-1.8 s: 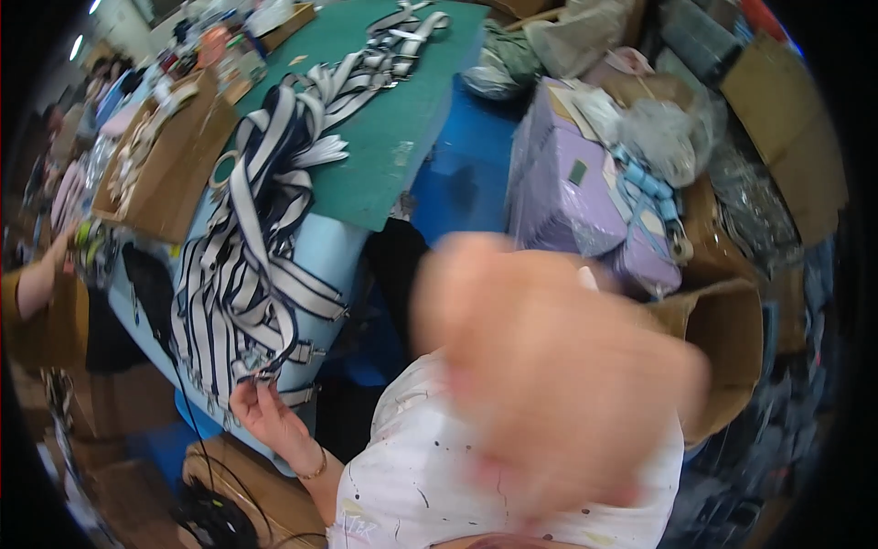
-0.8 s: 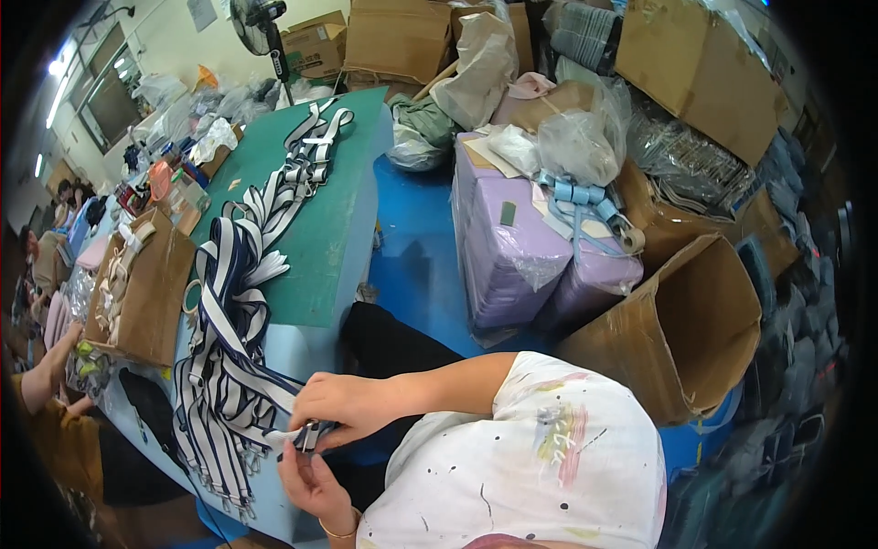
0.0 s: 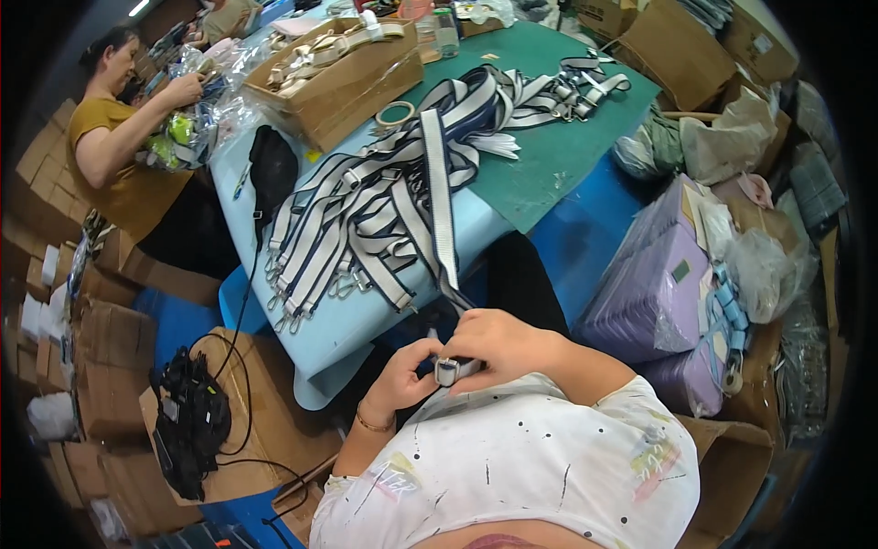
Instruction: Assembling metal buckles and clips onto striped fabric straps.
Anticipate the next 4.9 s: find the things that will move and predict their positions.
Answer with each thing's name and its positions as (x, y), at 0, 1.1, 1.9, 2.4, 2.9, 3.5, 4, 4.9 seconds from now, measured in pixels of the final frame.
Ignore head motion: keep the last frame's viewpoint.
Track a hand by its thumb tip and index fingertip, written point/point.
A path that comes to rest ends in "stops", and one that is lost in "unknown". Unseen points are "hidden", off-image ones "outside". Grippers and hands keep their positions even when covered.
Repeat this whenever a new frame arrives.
navy-edged white strap with metal buckle and clips: (446, 268) (473, 226) (486, 299) (398, 279) (493, 273) (452, 304) (464, 337) (474, 350)
left hand: (445, 373)/(448, 357) (490, 336)/(475, 322) (458, 292)/(459, 280) (289, 311)/(257, 300) (445, 318)/(415, 259) (462, 321)/(446, 291) (452, 341)/(459, 332) (463, 355)/(469, 342)
right hand: (457, 391)/(449, 358) (501, 318)/(491, 290) (560, 354)/(537, 321) (599, 239)/(591, 206) (565, 233)/(561, 197) (471, 313)/(463, 268) (482, 348)/(467, 307) (472, 373)/(458, 337)

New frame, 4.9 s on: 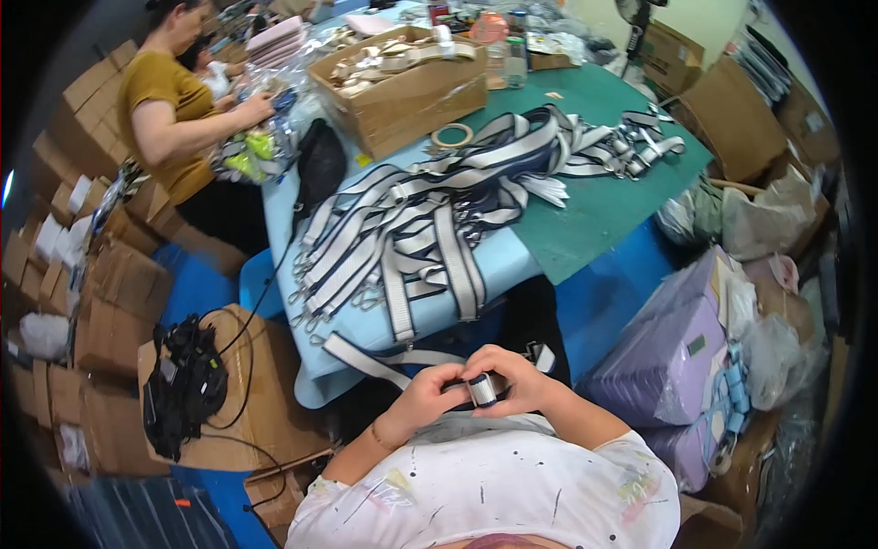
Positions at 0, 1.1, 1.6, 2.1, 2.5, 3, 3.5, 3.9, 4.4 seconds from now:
navy-edged white strap with metal buckle and clips: (481, 390) (478, 379) (499, 291) (449, 332) (465, 299) (486, 294) (521, 347) (532, 302) (480, 368)
left hand: (469, 392)/(478, 381) (475, 398)/(466, 365) (437, 344)/(445, 318) (388, 331)/(375, 297) (323, 323)/(316, 304) (459, 322)/(453, 281) (470, 421)/(480, 413) (438, 410)/(451, 402) (455, 401)/(483, 375)
right hand: (475, 413)/(469, 376) (477, 404)/(483, 365) (496, 319)/(475, 266) (505, 336)/(500, 336) (633, 259)/(628, 266) (574, 193)/(578, 148) (537, 376)/(511, 331) (630, 212)/(595, 191) (490, 386)/(447, 347)

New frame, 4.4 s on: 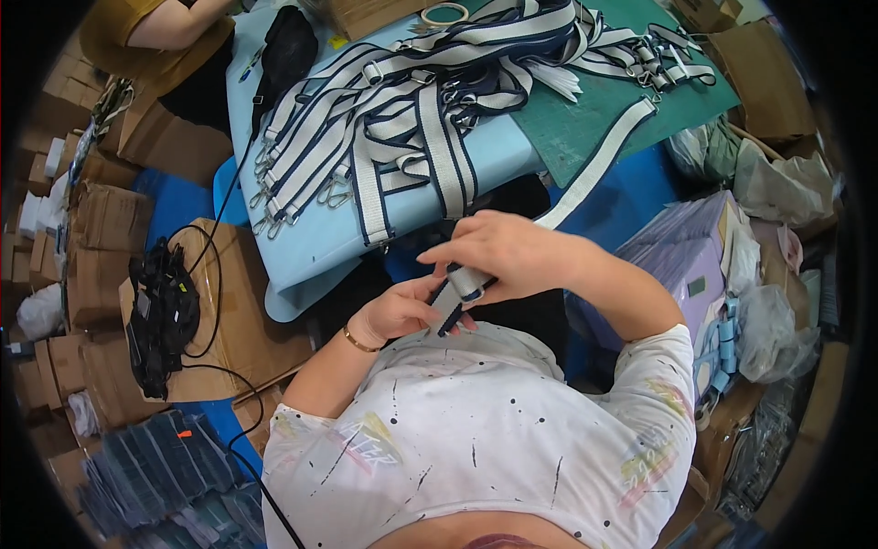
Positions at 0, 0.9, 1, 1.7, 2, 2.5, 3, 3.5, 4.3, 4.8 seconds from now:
navy-edged white strap with metal buckle and clips: (469, 280) (488, 265) (489, 264) (558, 208) (558, 229) (534, 164) (503, 131) (495, 125) (488, 125) (496, 123)
left hand: (438, 315)/(473, 286) (442, 295)/(466, 282) (445, 297)/(471, 284) (467, 287)/(479, 275) (491, 294)/(503, 286) (476, 195)/(498, 193) (413, 174)/(422, 170) (382, 174)/(400, 159) (377, 178)/(399, 162) (375, 177)/(394, 167)
right hand: (479, 303)/(430, 254) (511, 264)/(481, 247) (511, 264)/(482, 249) (548, 259)/(555, 247) (552, 233)/(528, 206) (617, 179)/(594, 161) (603, 106)/(619, 124) (563, 92)/(563, 91) stops

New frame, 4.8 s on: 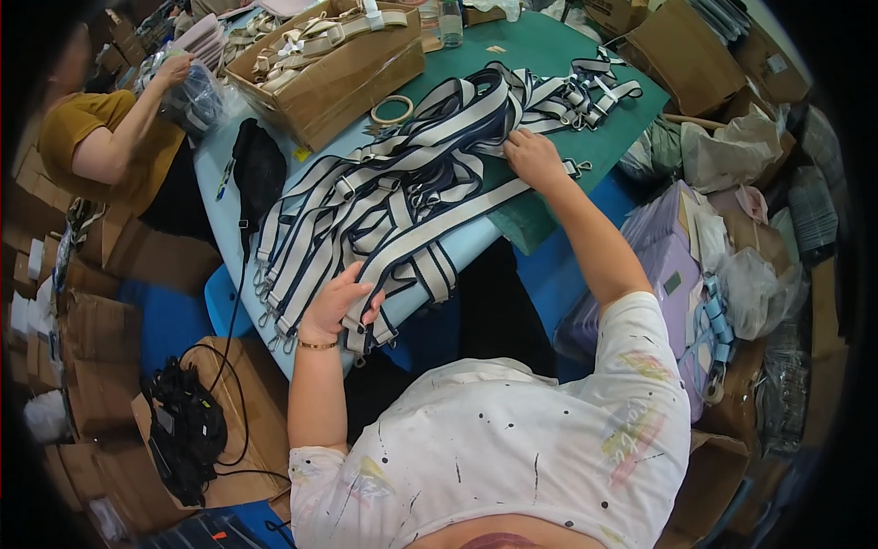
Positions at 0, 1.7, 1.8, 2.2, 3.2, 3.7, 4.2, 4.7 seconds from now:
white paper label strip: (510, 145) (368, 266) (368, 265) (392, 284) (362, 272) stops
left hand: (368, 286)/(382, 272) (387, 289)/(372, 256) (387, 289)/(374, 258) (375, 283)/(360, 266) (384, 286)/(368, 269) (373, 277)/(367, 268) stops
right hand: (509, 155)/(511, 152) (413, 281)/(402, 279) (413, 281)/(402, 278) (409, 308)/(407, 293) (383, 295)/(375, 284) (380, 279)/(374, 265) (384, 281)/(380, 269) (376, 277)/(375, 269)

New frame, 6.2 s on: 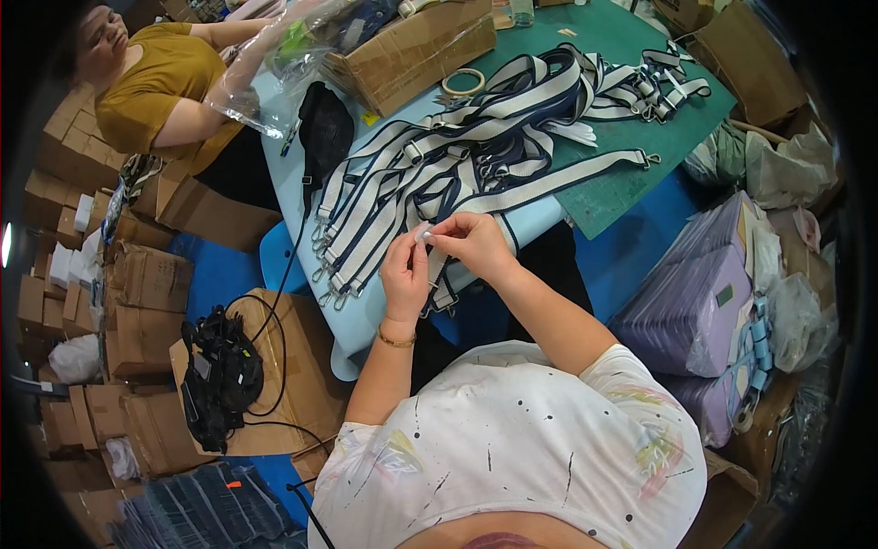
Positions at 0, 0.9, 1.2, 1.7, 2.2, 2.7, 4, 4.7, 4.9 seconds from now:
white paper label strip: (424, 235) (430, 239) (435, 237) (435, 239) (434, 238) (444, 247) (446, 243) stops
left hand: (422, 242)/(423, 227) (427, 250)/(425, 242) (427, 249)/(426, 242) (428, 250)/(427, 241) (429, 253)/(427, 244) (431, 252)/(428, 247) (435, 247)/(439, 234) (432, 249)/(429, 238) (429, 241)/(432, 232)
right hand: (431, 238)/(433, 235) (433, 240)/(436, 241) (436, 242)/(435, 240) (442, 238)/(443, 235) (442, 239)/(446, 232) (438, 233)/(432, 217) (423, 237)/(428, 217) (421, 222)/(430, 205) (421, 222)/(429, 203)

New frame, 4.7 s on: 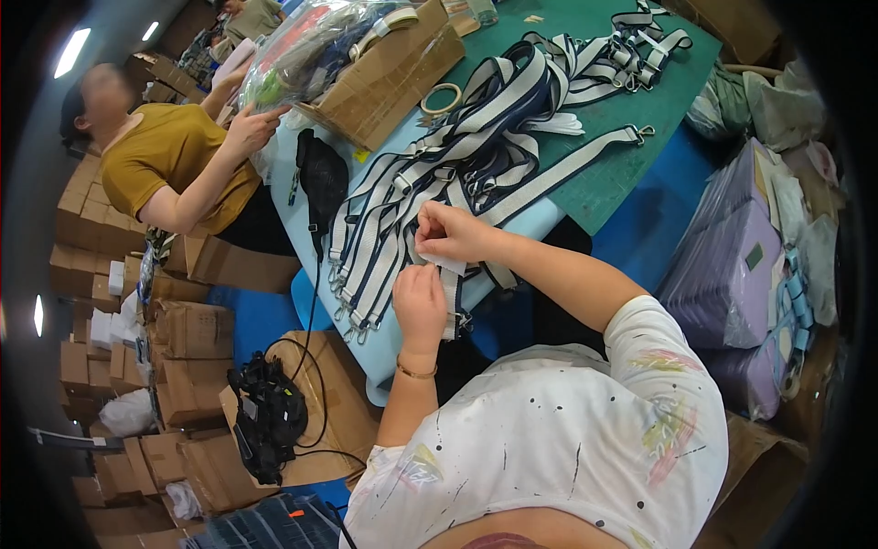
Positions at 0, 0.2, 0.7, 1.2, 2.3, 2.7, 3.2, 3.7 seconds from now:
navy-edged white strap with metal buckle and clips: (519, 200) (518, 199) (518, 199) (517, 200) (516, 203) (516, 201) (517, 204) (537, 208)
white paper label strip: (446, 264) (444, 262) (439, 258) (441, 261) (432, 254) (407, 255) (432, 266) (428, 274)
left hand: (436, 274)/(432, 264) (432, 267)/(435, 257) (431, 270)/(432, 258) (431, 267)/(430, 253) (432, 270)/(430, 258) (438, 259)/(449, 256) (443, 271)/(434, 257) (452, 277)/(453, 268)
right hand: (420, 250)/(426, 233) (419, 251)/(423, 232) (413, 244)/(416, 227) (414, 248)/(419, 230) (411, 242)/(416, 243) (407, 256)/(413, 251) (413, 257)/(411, 252) (433, 275)/(423, 266)

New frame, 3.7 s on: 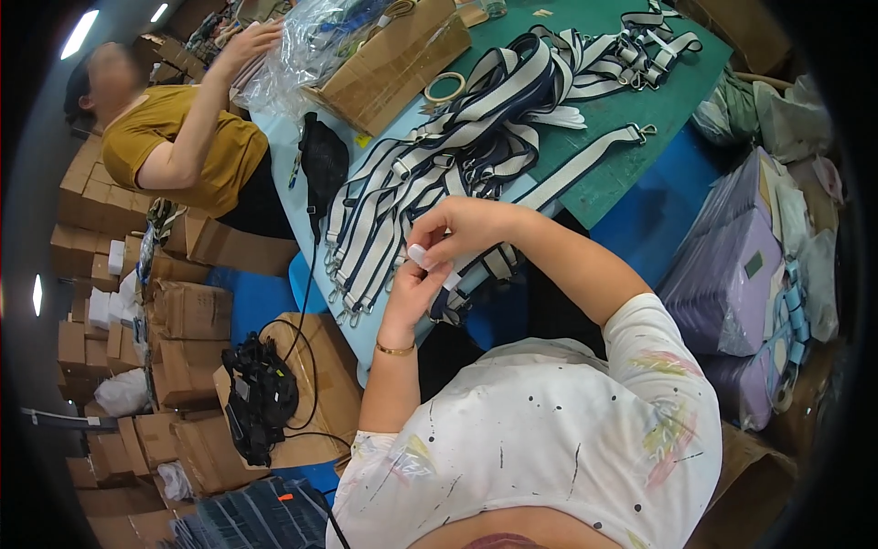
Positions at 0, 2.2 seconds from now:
navy-edged white strap with metal buckle and clips: (535, 199) (496, 220)
white paper label strip: (423, 259) (443, 276)
left hand: (446, 263)/(449, 255) (454, 277)/(444, 273)
right hand: (427, 261)/(417, 251) (469, 285)/(476, 266)

